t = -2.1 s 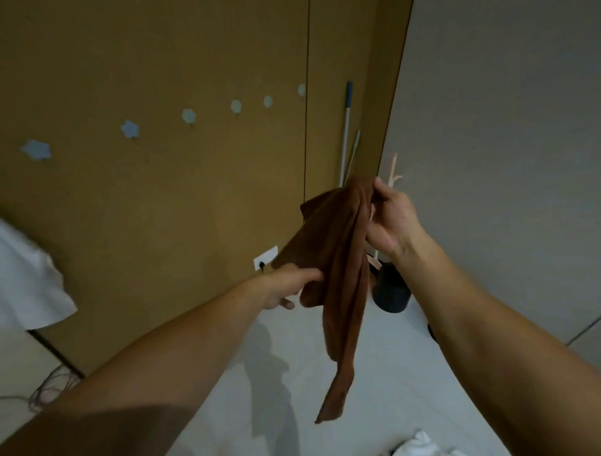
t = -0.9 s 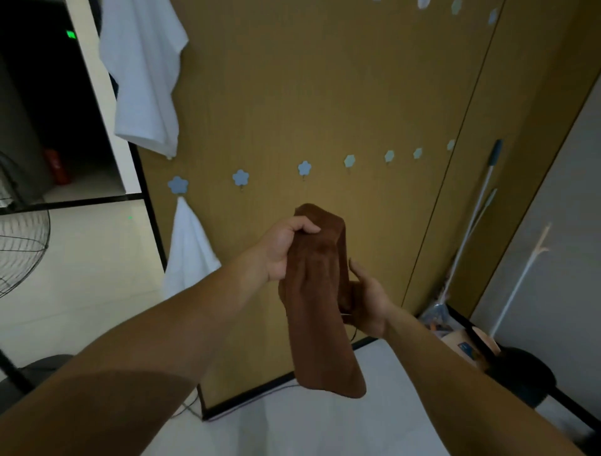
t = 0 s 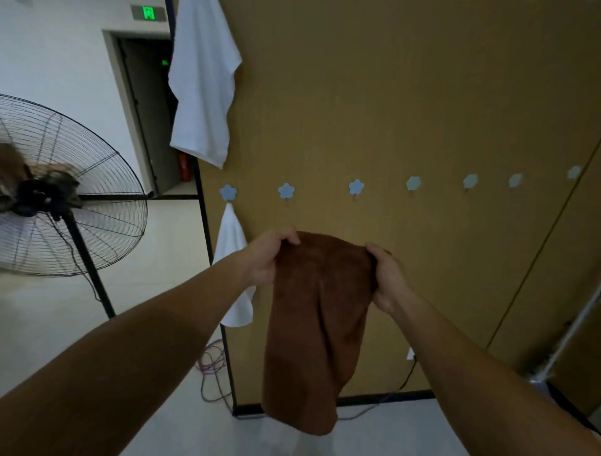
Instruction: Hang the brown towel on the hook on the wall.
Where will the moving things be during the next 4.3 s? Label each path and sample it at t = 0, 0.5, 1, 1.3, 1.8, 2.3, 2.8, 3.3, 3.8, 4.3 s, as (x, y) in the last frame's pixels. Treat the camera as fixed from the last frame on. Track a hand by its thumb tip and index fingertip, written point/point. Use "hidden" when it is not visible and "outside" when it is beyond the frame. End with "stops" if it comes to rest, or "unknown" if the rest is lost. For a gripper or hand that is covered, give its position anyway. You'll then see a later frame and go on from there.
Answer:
brown towel: (315, 320) (317, 307) (306, 313) (299, 320) (307, 306) (320, 294) (279, 245) (284, 214) (284, 230) (288, 236)
left hand: (300, 248)/(317, 247) (255, 244)/(256, 244) (238, 249)/(244, 239) (230, 248)/(235, 237) (236, 256)/(238, 261) (235, 235)/(236, 234) (272, 221)/(268, 217) (266, 189)/(261, 193) (280, 218)/(268, 222) (286, 225)/(289, 225)
right hand: (361, 244)/(348, 253) (374, 270)/(374, 275) (399, 261)/(395, 267) (400, 257)/(395, 247) (386, 265)/(389, 258) (355, 227)/(355, 233) (309, 205)/(313, 211) (304, 189)/(309, 191) (297, 218)/(304, 213) (291, 223)/(292, 209)

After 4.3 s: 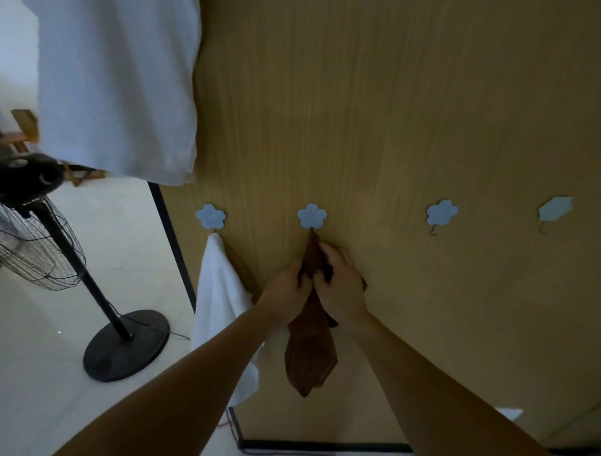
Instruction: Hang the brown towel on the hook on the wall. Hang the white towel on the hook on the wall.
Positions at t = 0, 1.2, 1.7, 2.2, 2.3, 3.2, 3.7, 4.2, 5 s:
brown towel: (311, 334) (308, 331) outside stops
left hand: (308, 272)/(313, 273) (328, 385)/(307, 357) outside unknown
right hand: (317, 268)/(320, 241) (359, 380)/(390, 354) outside unknown

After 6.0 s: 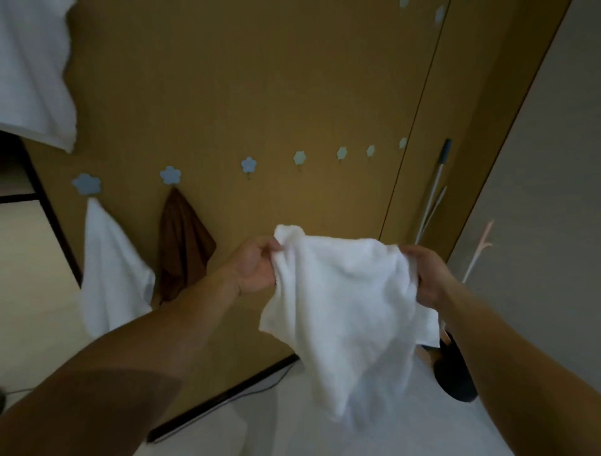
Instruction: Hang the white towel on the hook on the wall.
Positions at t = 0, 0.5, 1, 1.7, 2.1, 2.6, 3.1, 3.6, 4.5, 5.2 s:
white towel: (347, 315) (304, 279) (293, 281) (271, 280) (277, 266) (279, 261) (273, 260) (253, 231) (163, 50) (160, 50)
left hand: (283, 249)/(299, 244) (252, 204)/(248, 203) (207, 208)/(193, 211) (182, 222)/(169, 223) (185, 203)/(159, 201) (178, 215)/(165, 198) (166, 211)/(164, 221) (133, 130)/(150, 117) outside outside
right hand: (398, 248)/(385, 250) (388, 241)/(379, 244) (358, 230)/(352, 238) (339, 224)/(345, 227) (342, 199)/(343, 189) (336, 197)/(336, 194) (327, 187)/(337, 191) (272, 161)/(269, 144) outside outside

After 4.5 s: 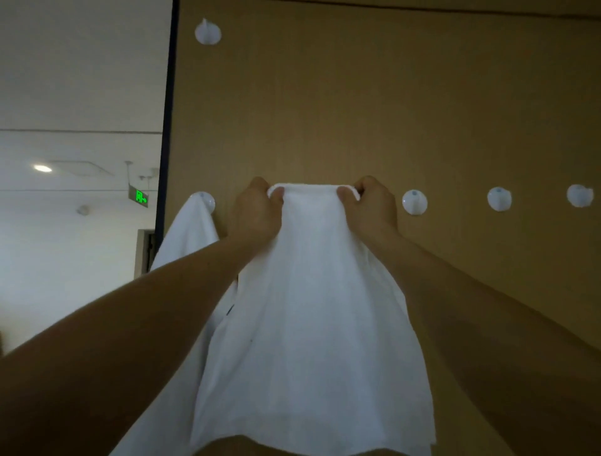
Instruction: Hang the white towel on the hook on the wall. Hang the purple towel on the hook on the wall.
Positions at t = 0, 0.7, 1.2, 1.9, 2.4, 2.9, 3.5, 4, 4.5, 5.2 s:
white towel: (315, 320) (314, 312) (311, 313) (310, 332) (312, 317) (312, 342) stops
left hand: (276, 182)/(270, 192) (294, 221)/(282, 216) (308, 214)/(301, 216) (315, 239)/(310, 245) (324, 340)/(299, 329) outside unknown
right hand: (344, 185)/(349, 194) (329, 206)/(334, 190) (312, 222)/(322, 234) (318, 246)/(316, 251) (344, 337)/(334, 342) outside unknown

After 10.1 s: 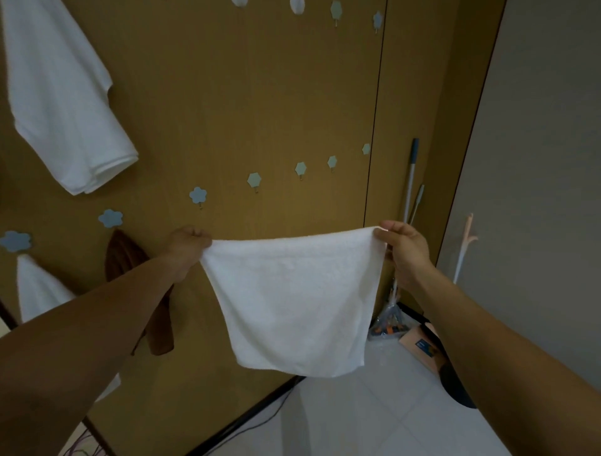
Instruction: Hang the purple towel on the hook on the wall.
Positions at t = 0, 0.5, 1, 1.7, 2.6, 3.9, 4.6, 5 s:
white towel: (296, 303) (303, 318) (314, 297) (333, 321) (272, 245) (176, 74) (180, 87) (181, 84)
left hand: (210, 237)/(211, 236) (231, 247)/(227, 251) (224, 238)/(226, 233) (250, 256)/(255, 254) (201, 201)/(191, 202) outside outside (161, 6)/(162, 22)
right hand: (376, 233)/(379, 226) (389, 246)/(390, 243) (401, 235)/(398, 236) (401, 259)/(396, 254) (325, 175)/(327, 173) outside (177, 1)/outside (176, 6)/(177, 18)

